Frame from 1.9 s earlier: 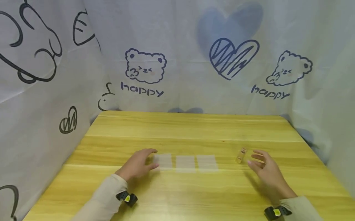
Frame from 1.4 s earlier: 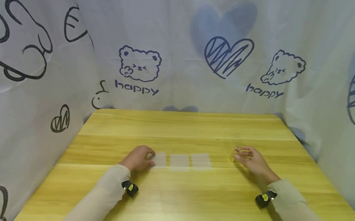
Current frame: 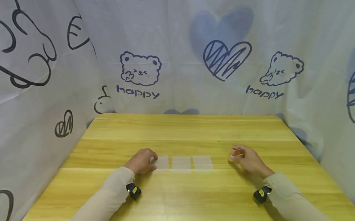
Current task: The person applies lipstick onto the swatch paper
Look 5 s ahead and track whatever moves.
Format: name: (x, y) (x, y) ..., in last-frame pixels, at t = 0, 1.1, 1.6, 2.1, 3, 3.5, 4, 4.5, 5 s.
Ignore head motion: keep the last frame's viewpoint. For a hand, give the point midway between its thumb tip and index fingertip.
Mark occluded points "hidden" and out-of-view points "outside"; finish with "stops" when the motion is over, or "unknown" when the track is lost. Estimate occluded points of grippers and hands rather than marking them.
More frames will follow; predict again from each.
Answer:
red lipstick in silver tube: (235, 153) (223, 152) (211, 157) (203, 158) (197, 161) (197, 162) (197, 162) (202, 158) (206, 157)
clear lipstick cap: (231, 156) (217, 151) (204, 155) (196, 157) (189, 161) (189, 162) (188, 162) (185, 158) (185, 160)
left hand: (157, 161) (174, 154) (184, 155) (189, 156) (192, 161) (192, 162) (191, 162) (186, 157) (186, 159)
right hand: (227, 149) (215, 152) (207, 155) (200, 156) (194, 160) (195, 160) (194, 161) (200, 158) (204, 156)

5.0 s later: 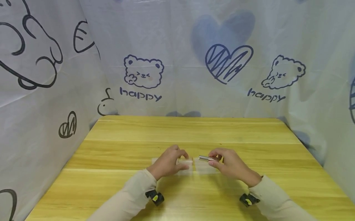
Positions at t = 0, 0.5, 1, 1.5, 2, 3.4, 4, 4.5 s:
red lipstick in silver tube: (208, 159) (210, 158) (210, 158) (209, 159) (209, 160) (205, 156) (202, 155) (199, 156)
clear lipstick cap: (186, 161) (186, 167) (187, 171) (186, 178) (185, 181) stops
left hand: (187, 160) (188, 166) (187, 172) (185, 178) (184, 181) (192, 159) (195, 150) (194, 148)
right hand: (206, 158) (207, 158) (207, 158) (207, 159) (206, 160) (203, 156) (200, 155) (197, 154)

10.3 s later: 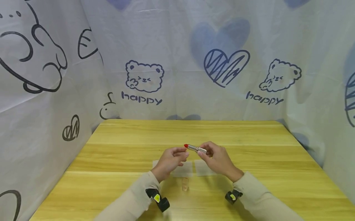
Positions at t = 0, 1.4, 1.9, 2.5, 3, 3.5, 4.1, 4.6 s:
red lipstick in silver tube: (196, 149) (187, 153) (184, 153) (182, 151) (178, 152) (174, 152) stops
white swatch paper: (156, 165) (163, 167) (163, 166) stops
left hand: (186, 148) (161, 162) stops
right hand: (196, 149) (186, 152) (184, 151) (181, 150) (177, 150) (173, 150) stops

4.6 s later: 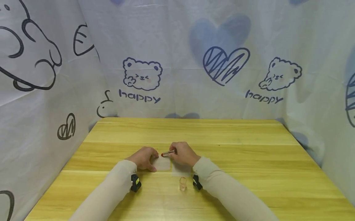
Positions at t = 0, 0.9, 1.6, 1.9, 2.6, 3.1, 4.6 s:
red lipstick in silver tube: (170, 153) (170, 155) (169, 158) (169, 159) (169, 162) (169, 165) (184, 157)
right hand: (169, 150) (169, 153) (169, 156) (169, 157) (169, 160) (169, 162) (182, 155)

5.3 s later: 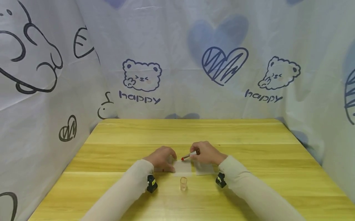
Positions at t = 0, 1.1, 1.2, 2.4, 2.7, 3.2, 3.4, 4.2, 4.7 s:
white swatch paper: (183, 168) (186, 161) stops

